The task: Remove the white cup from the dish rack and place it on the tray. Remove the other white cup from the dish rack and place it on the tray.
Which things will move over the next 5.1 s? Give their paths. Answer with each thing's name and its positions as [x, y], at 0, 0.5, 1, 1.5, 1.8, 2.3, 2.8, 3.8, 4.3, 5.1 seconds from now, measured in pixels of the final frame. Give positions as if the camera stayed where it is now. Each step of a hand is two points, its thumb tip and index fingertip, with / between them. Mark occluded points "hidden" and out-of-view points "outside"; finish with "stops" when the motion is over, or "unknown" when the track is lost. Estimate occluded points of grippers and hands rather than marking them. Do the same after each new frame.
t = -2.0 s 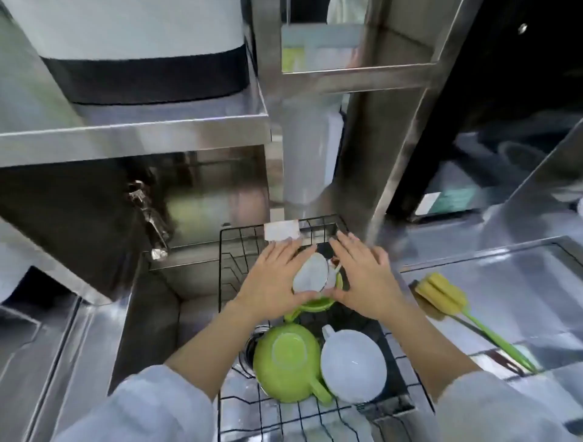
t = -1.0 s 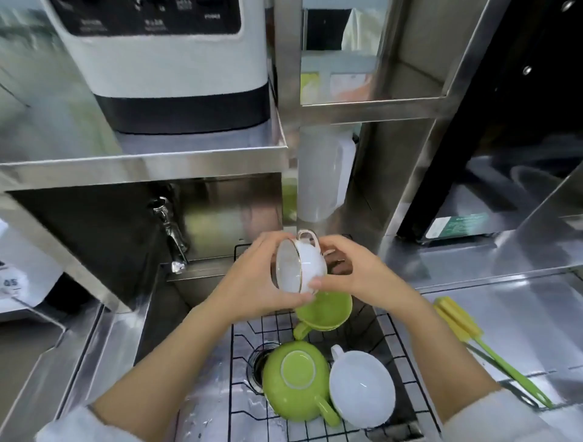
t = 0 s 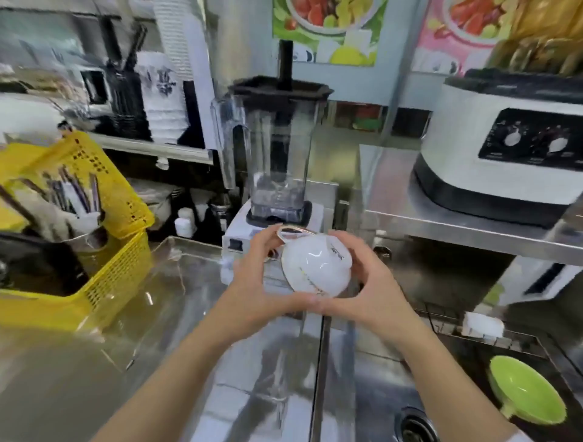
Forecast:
small white cup with gold trim: [315, 265] [206, 262] [195, 267] [194, 269] [189, 265] stops
plain white cup: outside outside outside outside outside outside outside outside [576, 380] [329, 313]
left hand: [321, 302]/[293, 226] [186, 288]/[168, 223] [181, 284]/[162, 238] [179, 278]/[170, 234] [241, 262]/[235, 230] [470, 348]/[441, 295] outside/[574, 410] outside outside/[540, 336] [354, 354]/[319, 277]
right hand: [303, 310]/[322, 235] [175, 294]/[196, 228] [167, 290]/[181, 238] [173, 289]/[186, 227] [236, 268]/[253, 211] [447, 338]/[462, 279] outside/[577, 410] outside outside/[561, 345] [328, 364]/[335, 269]

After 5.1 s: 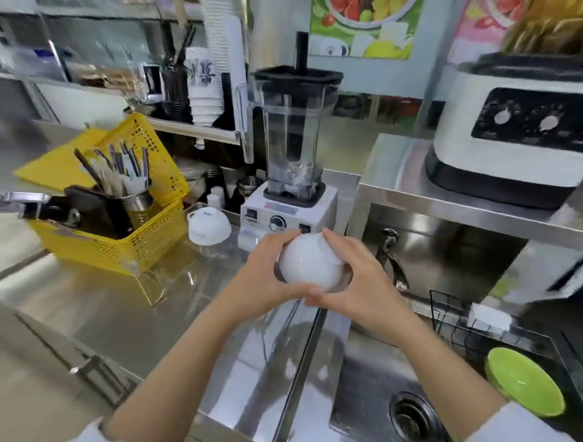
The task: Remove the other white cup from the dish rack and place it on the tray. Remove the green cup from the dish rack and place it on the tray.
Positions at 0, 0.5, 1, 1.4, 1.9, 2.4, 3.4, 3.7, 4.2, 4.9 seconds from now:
plain white cup: [312, 262] [249, 244] [263, 243] [269, 245] stops
green cup: [525, 382] [525, 382] [525, 382] [525, 382] [525, 382] [518, 377] [526, 355] [519, 339] [513, 314] [297, 247]
left hand: [323, 289]/[306, 230] [248, 260]/[251, 223] [253, 256]/[259, 222] [277, 234]/[276, 204] [464, 331]/[453, 290] [526, 405]/[502, 339] [545, 401]/[542, 307] [556, 392]/[528, 299] [534, 372]/[511, 272] [307, 288]/[285, 209]
right hand: [303, 297]/[320, 225] [236, 266]/[252, 215] [243, 261]/[259, 219] [264, 241]/[279, 204] [456, 334]/[475, 291] [522, 403]/[554, 377] [539, 393]/[558, 350] [533, 377]/[548, 331] [519, 353]/[510, 303] [290, 293]/[313, 226]

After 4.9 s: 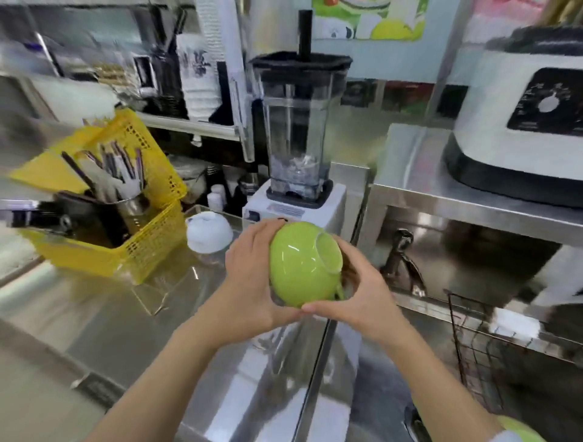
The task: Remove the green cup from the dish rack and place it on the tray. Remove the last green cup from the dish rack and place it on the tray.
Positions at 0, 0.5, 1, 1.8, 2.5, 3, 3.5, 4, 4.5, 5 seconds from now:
green cup: [305, 263] [198, 254] [183, 263] [169, 264] [162, 266] stops
green cup: [519, 430] [519, 430] [519, 430] [519, 430] [519, 430] outside outside [535, 386] [369, 295] [250, 290]
left hand: [318, 312]/[289, 219] [183, 285]/[160, 219] [168, 294]/[148, 231] [156, 289]/[151, 227] [411, 331]/[396, 272] outside/[525, 397] outside/[528, 419] [546, 441]/[542, 344] [386, 358]/[367, 249] [258, 341]/[238, 252]
right hand: [298, 316]/[323, 237] [168, 287]/[196, 219] [154, 291]/[179, 228] [153, 288]/[181, 232] [396, 323]/[421, 265] outside/[566, 421] outside/[527, 421] [551, 441]/[555, 353] [380, 347]/[377, 251] [257, 336]/[250, 245]

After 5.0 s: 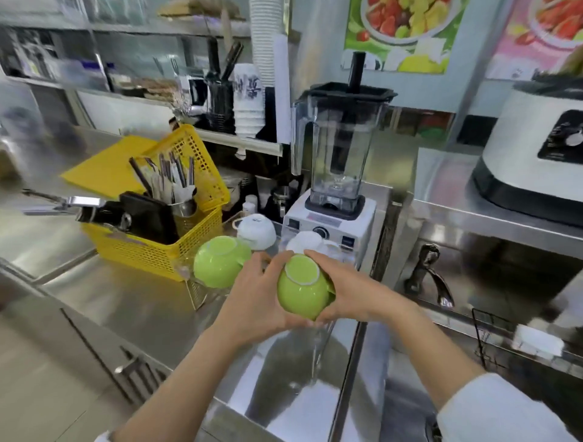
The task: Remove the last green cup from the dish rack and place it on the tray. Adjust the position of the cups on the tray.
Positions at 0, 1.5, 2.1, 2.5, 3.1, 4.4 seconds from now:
green cup: [303, 286] [290, 295] stops
left hand: [319, 327]/[297, 251] [285, 267]/[263, 249] [294, 250]/[278, 225] [296, 232]/[290, 208] [315, 245]/[309, 226] [282, 232]/[299, 201]
right hand: [311, 326]/[303, 247] [316, 310]/[317, 252] [340, 271]/[350, 234] [332, 252]/[336, 235] [337, 246]/[334, 229] [324, 235]/[329, 230]

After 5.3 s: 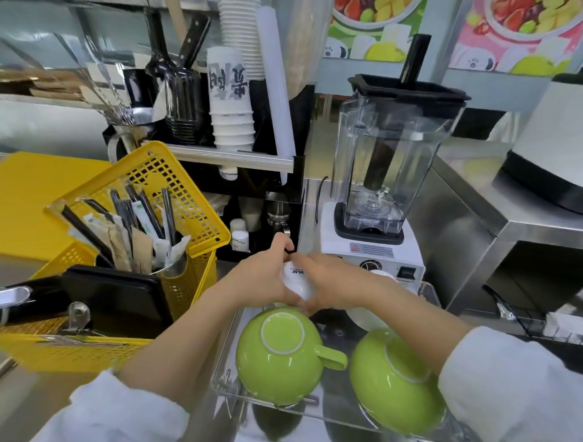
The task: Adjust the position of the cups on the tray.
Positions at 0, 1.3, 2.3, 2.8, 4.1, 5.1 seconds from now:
small white cup with gold trim: [296, 278] [295, 227] [281, 274] [284, 281] stops
left hand: [309, 308]/[294, 252] [300, 198]/[294, 214] [296, 289]/[276, 270] [298, 300]/[269, 281] [305, 391]/[301, 301] [304, 380]/[294, 302]
right hand: [299, 311]/[290, 260] [315, 241]/[319, 221] [306, 273]/[315, 280] [307, 283]/[323, 288] [317, 341]/[327, 342] [321, 350]/[337, 342]

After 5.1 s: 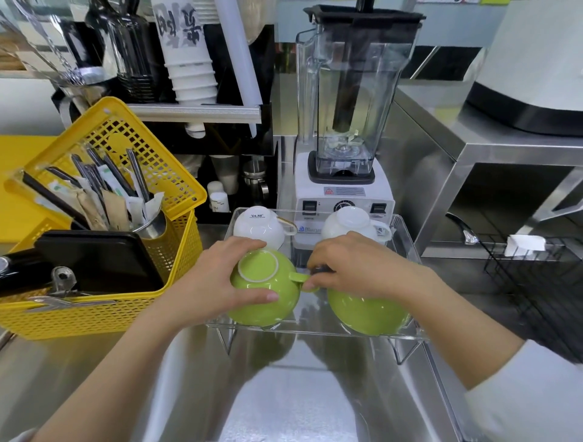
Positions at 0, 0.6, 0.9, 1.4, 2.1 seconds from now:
green cup: [367, 305] [371, 293] [368, 293] [364, 294] [363, 293]
left hand: [283, 299]/[271, 241] [403, 312]/[378, 253] [413, 317]/[378, 249] [388, 308]/[377, 243] [392, 303]/[377, 239]
right hand: [299, 278]/[315, 272] [412, 252]/[391, 252] [406, 270]/[398, 261] [404, 283]/[402, 276] [405, 284]/[402, 269]

